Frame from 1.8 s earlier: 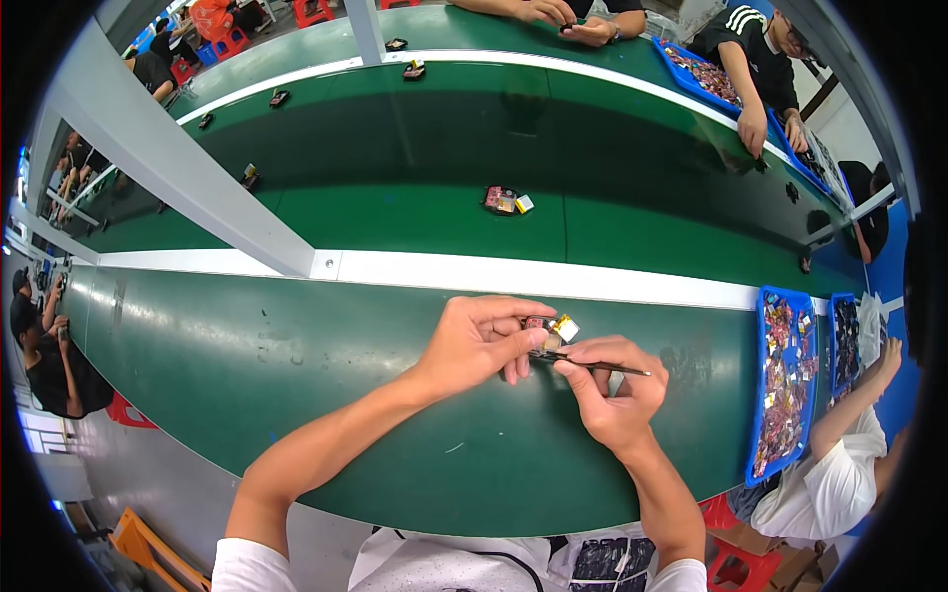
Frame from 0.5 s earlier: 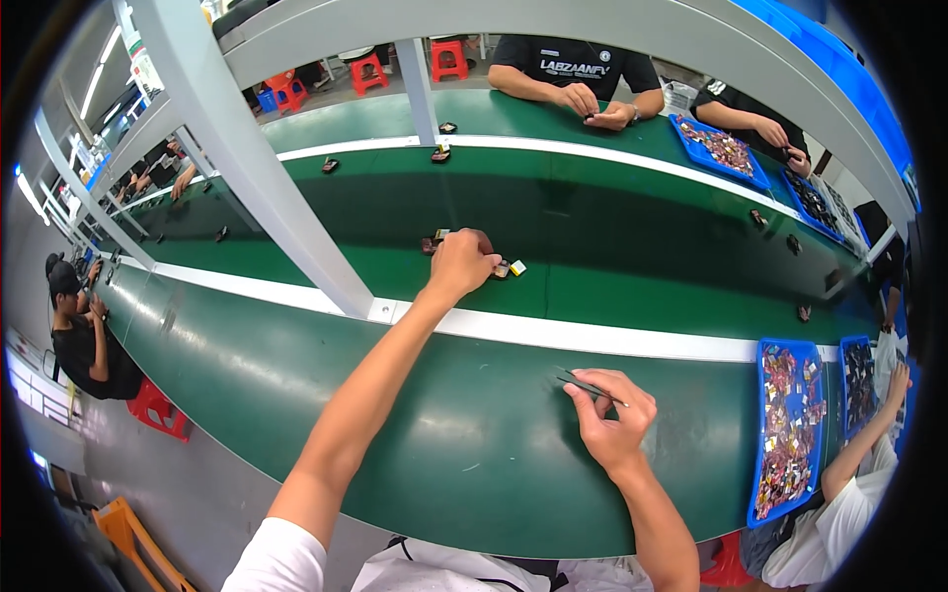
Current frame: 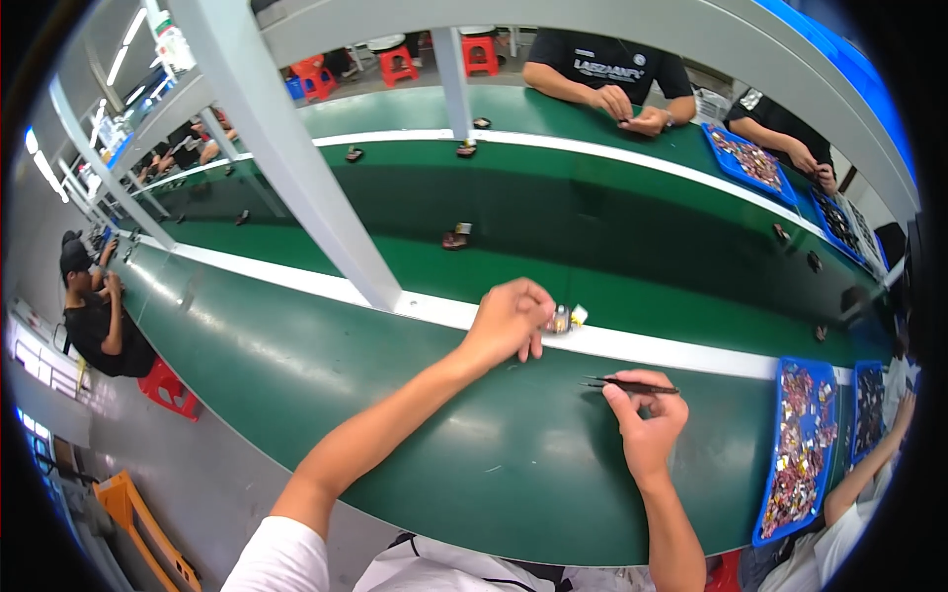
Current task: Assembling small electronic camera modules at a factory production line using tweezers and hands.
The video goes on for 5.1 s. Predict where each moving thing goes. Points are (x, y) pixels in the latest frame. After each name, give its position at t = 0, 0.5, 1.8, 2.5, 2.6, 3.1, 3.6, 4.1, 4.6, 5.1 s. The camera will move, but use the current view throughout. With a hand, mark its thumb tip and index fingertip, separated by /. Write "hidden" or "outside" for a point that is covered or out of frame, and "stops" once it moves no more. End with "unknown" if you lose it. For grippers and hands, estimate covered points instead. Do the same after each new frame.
small black camera module with battery: (560, 318) (576, 374) (590, 376) (597, 377) (596, 377) (604, 377) (608, 377) stops
left hand: (546, 304)/(543, 308) (566, 366)/(569, 360) (581, 372)/(585, 364) (588, 370)/(594, 364) (588, 369)/(594, 363) (593, 368)/(602, 364) (600, 368)/(606, 364) (601, 366)/(607, 364) (604, 364)/(609, 362) (608, 371)/(613, 360)

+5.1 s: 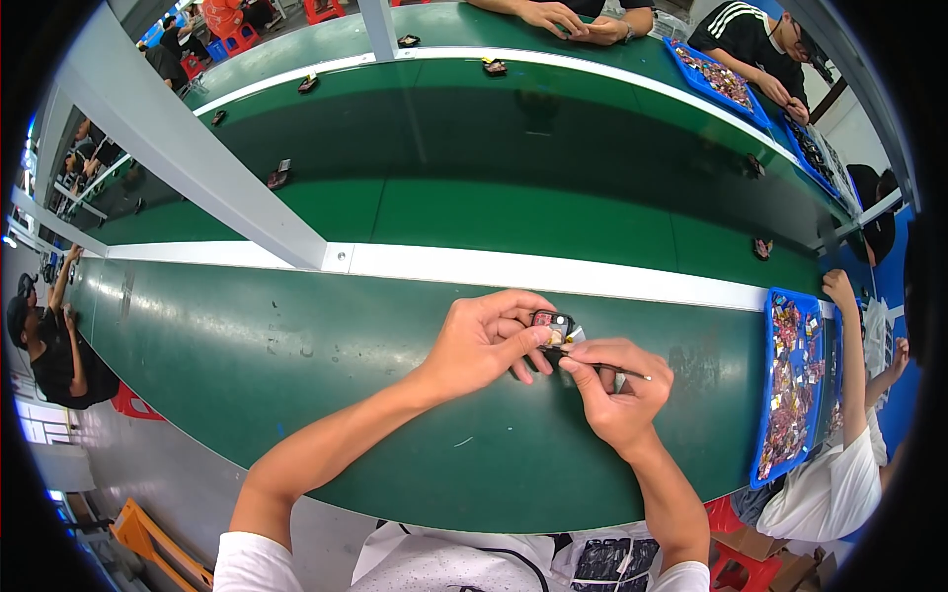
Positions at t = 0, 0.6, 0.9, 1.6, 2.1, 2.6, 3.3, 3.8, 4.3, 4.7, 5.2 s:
black tweezers: (601, 366) (598, 369) (598, 373) (595, 377) (600, 375) (595, 360) (591, 393) (594, 382) (601, 365) (595, 347) (590, 352)
small black camera module with battery: (554, 333) (554, 329) (554, 329) (553, 329) (559, 328) (560, 330) (560, 338) (559, 336) (522, 241) (477, 183) (447, 175)
left hand: (545, 329)/(553, 312) (545, 329)/(549, 312) (545, 328)/(549, 313) (543, 324)/(546, 313) (548, 323)/(547, 315) (538, 322)/(542, 311) (542, 330)/(545, 321) (543, 329)/(548, 317) (504, 230)/(505, 226) (485, 209)/(477, 191) (537, 348)/(543, 337)
right hand: (570, 356)/(579, 354) (567, 357)/(571, 356) (566, 356)/(570, 357) (564, 359)/(568, 359) (569, 355)/(570, 358) (569, 354)/(575, 350) (569, 370)/(566, 373) (562, 361)/(569, 362) (572, 355)/(587, 353) (576, 340)/(586, 337) (561, 348)/(572, 341)

